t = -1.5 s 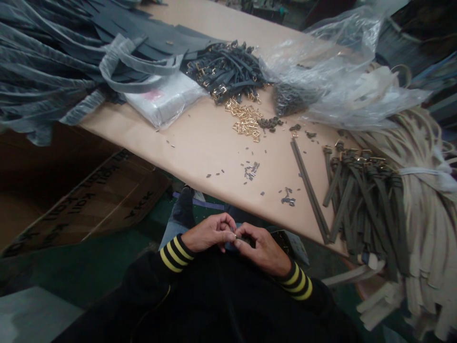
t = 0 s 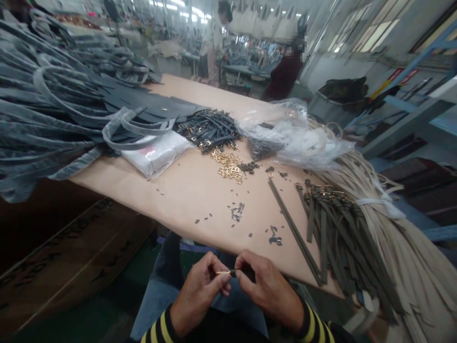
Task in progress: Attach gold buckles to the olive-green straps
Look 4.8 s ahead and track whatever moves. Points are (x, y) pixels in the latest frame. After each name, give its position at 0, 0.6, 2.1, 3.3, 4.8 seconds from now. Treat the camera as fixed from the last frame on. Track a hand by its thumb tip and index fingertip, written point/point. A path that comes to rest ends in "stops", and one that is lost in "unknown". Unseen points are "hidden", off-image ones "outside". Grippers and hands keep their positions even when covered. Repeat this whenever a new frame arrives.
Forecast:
olive-green strap: (241, 272) (273, 240) (244, 214) (252, 211) (251, 212)
gold buckle: (224, 272) (230, 252) (222, 231) (228, 229) (227, 231)
left hand: (232, 272)/(221, 277) (233, 245)/(228, 259) (226, 228)/(223, 237) (230, 231)/(224, 237) (229, 231)/(224, 238)
right hand: (240, 273)/(238, 276) (236, 249)/(234, 251) (248, 181)/(252, 183) (261, 219)/(258, 223) (260, 225)/(256, 227)

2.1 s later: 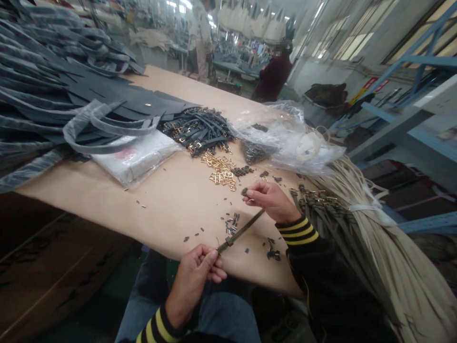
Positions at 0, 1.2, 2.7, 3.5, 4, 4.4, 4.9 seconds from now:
olive-green strap: (241, 232) (251, 227) (250, 228) (247, 229) (248, 230) (248, 230) (244, 226)
small olive keeper loop: (245, 191) hidden hidden hidden (250, 251) (245, 253) (230, 247)
right hand: (246, 192)/(249, 194) (259, 233)/(255, 237) (258, 240)/(254, 243) (257, 237)/(251, 237) (256, 249)/(256, 250) (248, 250)/(256, 253) (233, 251)/(238, 257)

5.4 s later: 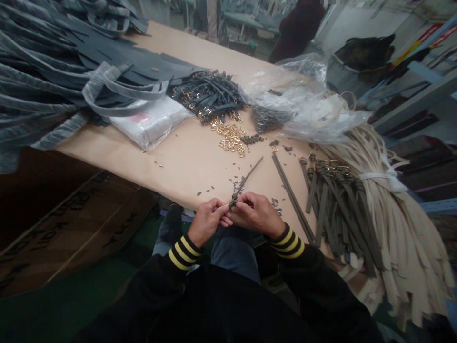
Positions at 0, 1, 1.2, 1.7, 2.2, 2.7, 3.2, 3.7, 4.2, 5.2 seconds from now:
olive-green strap: (246, 179) hidden hidden hidden hidden (225, 252) (235, 252) (234, 256) (235, 258) (270, 218)
gold buckle: (230, 206) hidden hidden hidden hidden (213, 252) (212, 251) (217, 253) (218, 254) (257, 212)

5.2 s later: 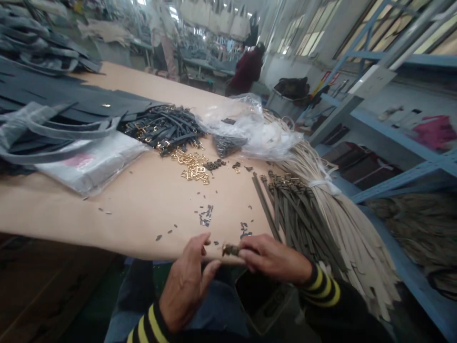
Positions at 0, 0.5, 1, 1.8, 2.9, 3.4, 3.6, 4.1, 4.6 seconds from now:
olive-green strap: (239, 252) (320, 200) (326, 210) stops
olive-green strap: (267, 205) (267, 205) (274, 211) (214, 324) (212, 299) (203, 325) (199, 318) (198, 301) (191, 310)
left hand: (212, 258)/(209, 237) (201, 224)/(202, 219) (197, 228)/(199, 226) (191, 283)/(182, 303) (177, 291)/(189, 280) (189, 292)/(186, 313) (193, 294)/(186, 317) (193, 314)/(199, 305) (187, 332)/outside
right hand: (242, 252)/(248, 265) (261, 186)/(263, 190) (258, 185)/(261, 186) (194, 311)/(201, 302) (219, 323)/(236, 331) (197, 324)/(200, 323) (193, 331)/(198, 327) (194, 309)/(197, 309) (191, 305)/(197, 303)

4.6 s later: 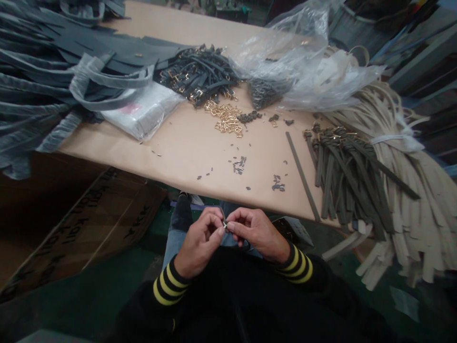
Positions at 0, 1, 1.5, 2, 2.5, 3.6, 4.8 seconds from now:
olive-green strap: (227, 225) (236, 217) (233, 215) (237, 207) (272, 182) (277, 187) (257, 194)
small olive keeper loop: hidden hidden hidden hidden (239, 132) (247, 156) (250, 189)
left hand: (227, 232)/(223, 239) (218, 206)/(216, 216) (225, 211)/(224, 214) (230, 194)/(229, 211) (240, 135)/(240, 138) (248, 153)/(246, 155) (252, 186)/(245, 192)
right hand: (228, 220)/(232, 221) (249, 229)/(241, 213) (235, 219)/(230, 216) (239, 206)/(238, 217) (263, 164)/(258, 177) (263, 166)/(258, 177) (249, 191)/(245, 189)

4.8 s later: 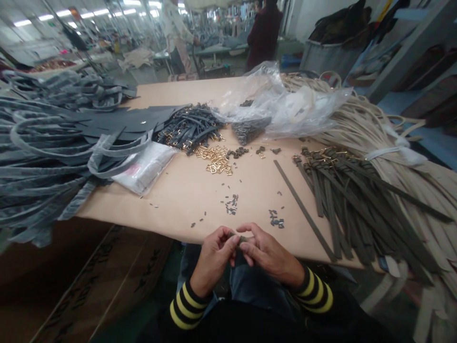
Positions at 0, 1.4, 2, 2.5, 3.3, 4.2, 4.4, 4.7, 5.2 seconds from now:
olive-green strap: (248, 244) (272, 225) (257, 241) (251, 253) (246, 260) (258, 286) (263, 292) (268, 291) (255, 272)
gold buckle: hidden (231, 167) (245, 245) (239, 264) (233, 270) (234, 273) (237, 278) (237, 274) (242, 275)
small olive keeper loop: (241, 239) (254, 202) (253, 238) (247, 250) (244, 258) hidden hidden hidden hidden
left hand: (241, 237)/(237, 242) (231, 164)/(229, 171) (246, 239)/(249, 245) (240, 264)/(239, 265) (230, 264)/(229, 272) (233, 267)/(231, 279) (235, 271)/(232, 284) (238, 278)/(236, 282) (242, 272)/(237, 278)
right hand: (239, 243)/(237, 237) (254, 203)/(254, 213) (246, 247)/(249, 253) (240, 261)/(245, 268) (236, 270)/(243, 277) (249, 281)/(257, 290) (252, 284)/(260, 293) (253, 277)/(261, 287) (245, 280)/(251, 287)

